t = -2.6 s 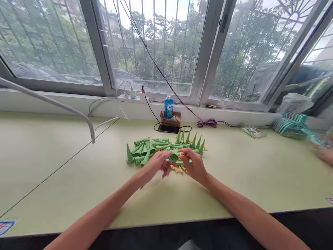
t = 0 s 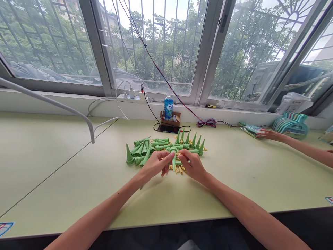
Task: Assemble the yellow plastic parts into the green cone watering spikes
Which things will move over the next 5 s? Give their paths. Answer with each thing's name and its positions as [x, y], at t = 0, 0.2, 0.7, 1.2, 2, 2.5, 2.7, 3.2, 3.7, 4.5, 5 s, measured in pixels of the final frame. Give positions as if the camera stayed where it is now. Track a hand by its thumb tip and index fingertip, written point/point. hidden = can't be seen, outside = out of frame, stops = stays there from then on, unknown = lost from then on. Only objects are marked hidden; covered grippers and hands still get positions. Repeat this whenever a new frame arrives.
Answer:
green cone watering spike: [174, 154] [174, 159] [176, 152] [172, 155] [176, 154] [177, 151] [175, 153] [174, 163] [177, 152] [172, 155] [176, 153]
left hand: [175, 153]/[171, 166] [177, 160]/[171, 163] [177, 160]/[173, 155] [173, 147]/[171, 164] [178, 163]/[178, 160] [174, 153]/[172, 155] [174, 149]/[173, 165] [179, 162]/[171, 164] [177, 160]/[174, 153] [174, 154]/[172, 161] [177, 161]/[177, 156]
right hand: [179, 155]/[179, 160] [181, 154]/[182, 163] [183, 152]/[182, 162] [178, 156]/[177, 161] [182, 153]/[186, 165] [183, 150]/[184, 160] [181, 152]/[181, 159] [180, 155]/[183, 164] [183, 152]/[182, 162] [178, 157]/[178, 162] [181, 152]/[183, 164]

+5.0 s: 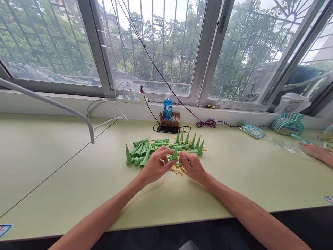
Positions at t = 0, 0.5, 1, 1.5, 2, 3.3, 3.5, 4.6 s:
left hand: [177, 161]/[177, 156] [174, 152]/[169, 161] [177, 162]/[173, 155] [172, 150]/[170, 160] [175, 155]/[173, 162] [175, 153]/[170, 163] [178, 162]/[171, 163] [172, 151]/[171, 161]
right hand: [181, 153]/[182, 165] [178, 154]/[178, 159] [181, 153]/[183, 166] [182, 152]/[181, 159] [177, 157]/[178, 162] [178, 155]/[177, 161] [180, 154]/[182, 165] [177, 157]/[177, 162]

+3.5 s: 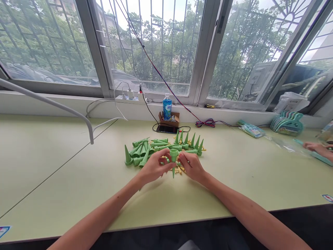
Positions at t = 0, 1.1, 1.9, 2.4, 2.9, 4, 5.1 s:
left hand: [178, 163]/[171, 163] [171, 151]/[171, 161] [175, 159]/[177, 154] [172, 152]/[167, 165] [178, 162]/[175, 156] [173, 154]/[170, 162] [174, 161]/[174, 156]
right hand: [180, 154]/[182, 165] [177, 158]/[176, 162] [181, 153]/[183, 163] [178, 156]/[178, 161] [181, 154]/[183, 165] [176, 158]/[175, 161] [179, 154]/[180, 164]

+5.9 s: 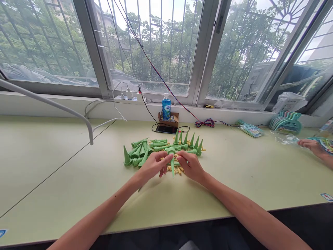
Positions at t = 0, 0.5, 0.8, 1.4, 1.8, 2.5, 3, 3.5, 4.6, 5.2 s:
green cone watering spike: [172, 161] [173, 156] [174, 152] [169, 156] [171, 155] [175, 151] [173, 152] [171, 157] [173, 156] [172, 151]
left hand: [174, 157]/[168, 166] [175, 163]/[173, 160] [174, 159]/[172, 155] [170, 150]/[166, 163] [172, 155]/[170, 161] [170, 151]/[168, 155] [169, 151]/[165, 155] [170, 148]/[168, 157] [174, 160]/[172, 149] [168, 147]/[168, 160]

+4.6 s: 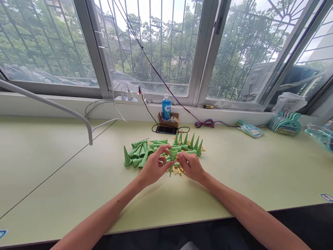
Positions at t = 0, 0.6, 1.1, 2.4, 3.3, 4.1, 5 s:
left hand: [174, 161]/[172, 149] [168, 147]/[168, 160] [171, 150]/[172, 161] [172, 151]/[169, 154] [174, 159]/[172, 149] [170, 151]/[168, 162] [173, 155]/[171, 153]
right hand: [179, 154]/[181, 165] [177, 156]/[176, 157] [175, 160]/[173, 158] [177, 155]/[178, 160] [180, 154]/[182, 164] [175, 161]/[173, 162] [179, 153]/[182, 163]

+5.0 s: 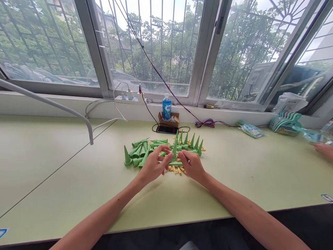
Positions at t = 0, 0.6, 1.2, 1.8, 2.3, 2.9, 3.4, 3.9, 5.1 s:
green cone watering spike: [174, 153] [171, 158] [172, 159] [174, 159] [175, 155] [170, 159] [167, 161] [168, 162] [175, 152]
left hand: [173, 155]/[171, 152] [173, 153]/[170, 156] [174, 157]/[171, 161] [174, 157]/[170, 155] [171, 153]/[166, 160] [168, 146]/[172, 155] [171, 152]/[172, 156] [173, 155]/[172, 153] [171, 151]/[169, 148]
right hand: [179, 153]/[182, 163] [176, 157]/[176, 160] [178, 157]/[178, 162] [180, 153]/[184, 163] [181, 153]/[181, 161] [177, 160]/[175, 163] [175, 163]/[174, 164] [176, 164]/[174, 164] [180, 152]/[182, 161]

